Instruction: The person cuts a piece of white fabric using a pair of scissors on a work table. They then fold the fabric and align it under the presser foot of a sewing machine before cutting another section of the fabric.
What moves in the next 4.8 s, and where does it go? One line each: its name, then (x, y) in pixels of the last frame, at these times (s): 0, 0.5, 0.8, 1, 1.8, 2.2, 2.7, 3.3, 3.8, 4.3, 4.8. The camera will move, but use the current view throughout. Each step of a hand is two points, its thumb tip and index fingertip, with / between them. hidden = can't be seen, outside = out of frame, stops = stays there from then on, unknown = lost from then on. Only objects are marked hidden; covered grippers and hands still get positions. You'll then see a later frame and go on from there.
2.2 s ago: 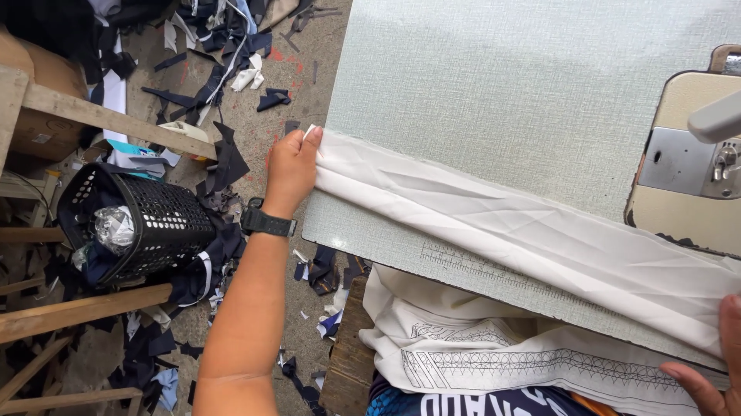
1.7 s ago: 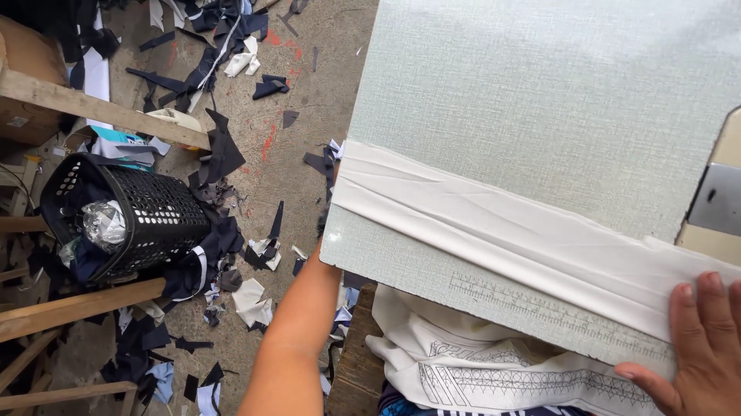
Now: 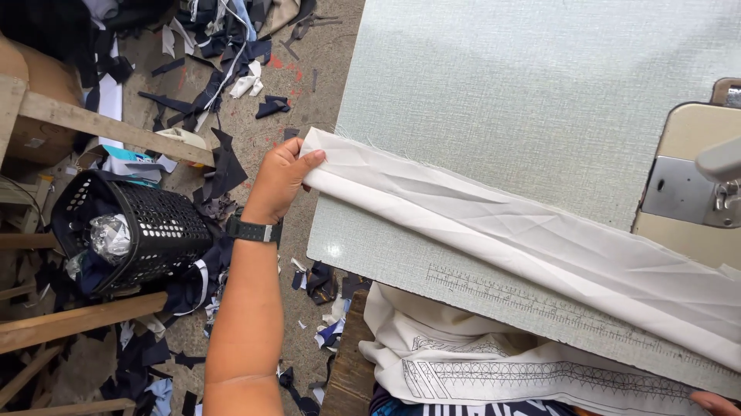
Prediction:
long white fabric strip: (538, 246) (513, 224) (485, 208) (461, 195) (457, 189) (442, 134) (423, 112) (446, 119) (501, 143) (521, 144) (517, 136)
left hand: (324, 149)/(320, 154) (269, 108)/(262, 113) unknown

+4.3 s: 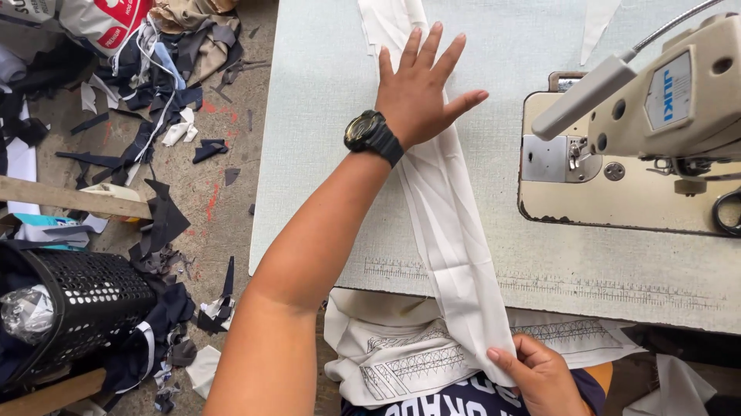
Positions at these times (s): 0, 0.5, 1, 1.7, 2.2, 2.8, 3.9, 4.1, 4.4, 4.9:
long white fabric strip: (428, 144) (424, 139) (443, 162) (437, 158) (431, 123) (436, 138) (450, 143) stops
black tailor's scissors: outside outside outside outside outside outside outside outside outside (572, 397)
left hand: (485, 94)/(462, 36) (460, 58)/(406, 11) (495, 105)/(450, 59) (471, 321)/(473, 325) (479, 316)/(479, 321) (488, 319)/(492, 323) (503, 328)/(506, 332) stops
right hand: (491, 352)/(497, 361) (499, 344)/(500, 356) (503, 331)/(493, 336) (512, 318)/(503, 331) (691, 276)/(687, 281) outside outside outside outside outside

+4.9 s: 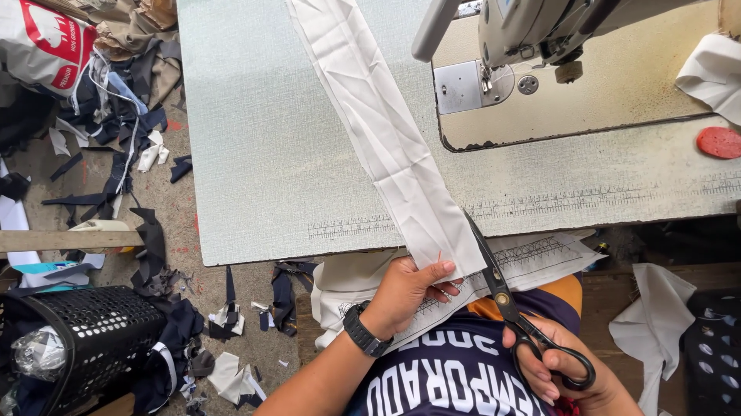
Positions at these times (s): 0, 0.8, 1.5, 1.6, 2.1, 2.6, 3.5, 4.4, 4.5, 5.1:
long white fabric strip: (365, 95) (371, 105) (367, 99) (370, 98) (374, 107) (381, 113) (381, 113) (377, 113) (379, 117) (396, 148)
black tailor's scissors: (507, 305) (493, 291) (495, 286) (495, 286) (488, 282) (482, 272) (480, 270) (472, 262) stops
left hand: (451, 265)/(457, 267) (435, 207)/(426, 140) (428, 142)/(381, 67) (426, 176)/(378, 92) (423, 205)/(375, 113) (437, 234)/(391, 134) (460, 182)/(444, 120) (422, 165)/(400, 116) (423, 172)/(402, 121) (437, 209)/(415, 154)
right hand: (543, 355)/(506, 344) (530, 338)/(495, 330) (534, 333)/(495, 326) (535, 334)/(494, 328) (523, 330)/(491, 323) (521, 318)/(481, 311) (514, 321)/(480, 314) (506, 312)/(472, 306) (507, 310)/(471, 304) (501, 307)/(469, 303)

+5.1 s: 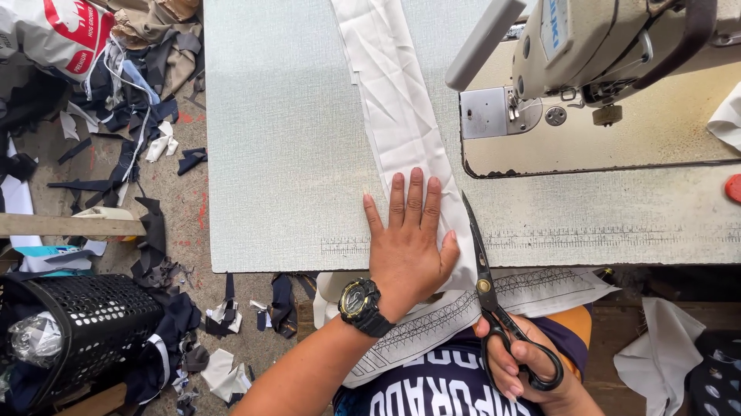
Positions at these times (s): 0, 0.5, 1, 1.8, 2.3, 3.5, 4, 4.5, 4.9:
long white fabric strip: (417, 171) (417, 186) (414, 204) (421, 209) (417, 208) (413, 211) (411, 212) (413, 226) (418, 240)
black tailor's scissors: (486, 291) (486, 293) (480, 285) (479, 286) (479, 287) (477, 290) (475, 289) (471, 286) (470, 282)
left hand: (454, 235)/(436, 179) (456, 244)/(432, 185) (454, 225)/(428, 168) (384, 174)/(378, 178) (382, 180)/(379, 186) (368, 184)/(367, 186) (425, 220)/(383, 168) (434, 241)/(391, 184) (439, 259)/(397, 203)
right hand: (513, 342)/(479, 333) (513, 344)/(480, 334) (511, 334)/(471, 323) (510, 335)/(471, 325) (509, 338)/(471, 326) (509, 339)/(470, 330) (509, 341)/(469, 329) (496, 338)/(468, 327) (493, 331)/(466, 322)

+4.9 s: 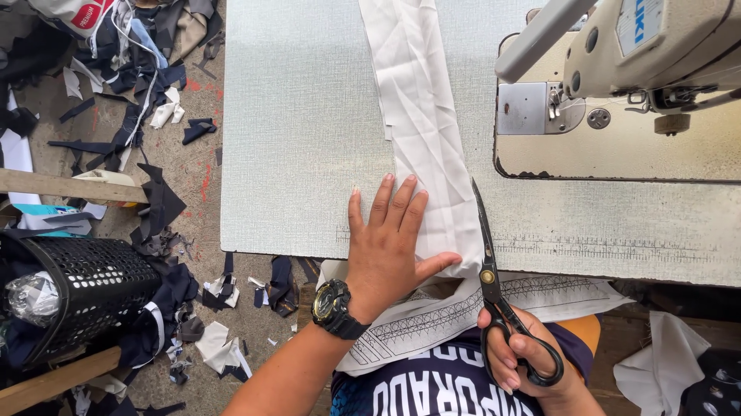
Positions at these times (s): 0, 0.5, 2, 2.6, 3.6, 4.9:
long white fabric strip: (442, 237) (435, 237) (429, 223) (429, 224) (438, 222) (446, 223)
black tailor's scissors: (489, 283) (484, 284) (481, 281) (480, 280) (485, 271) (488, 262)
left hand: (462, 258)/(424, 195) (485, 222)/(481, 168) (459, 237)/(444, 178) (468, 226)/(454, 165) (461, 243)/(451, 180) (465, 243)/(461, 186)
right hand: (510, 336)/(479, 323) (506, 336)/(476, 323) (499, 336)/(471, 323) (496, 333)/(469, 321) (499, 324)/(472, 311) (496, 317)/(472, 302)

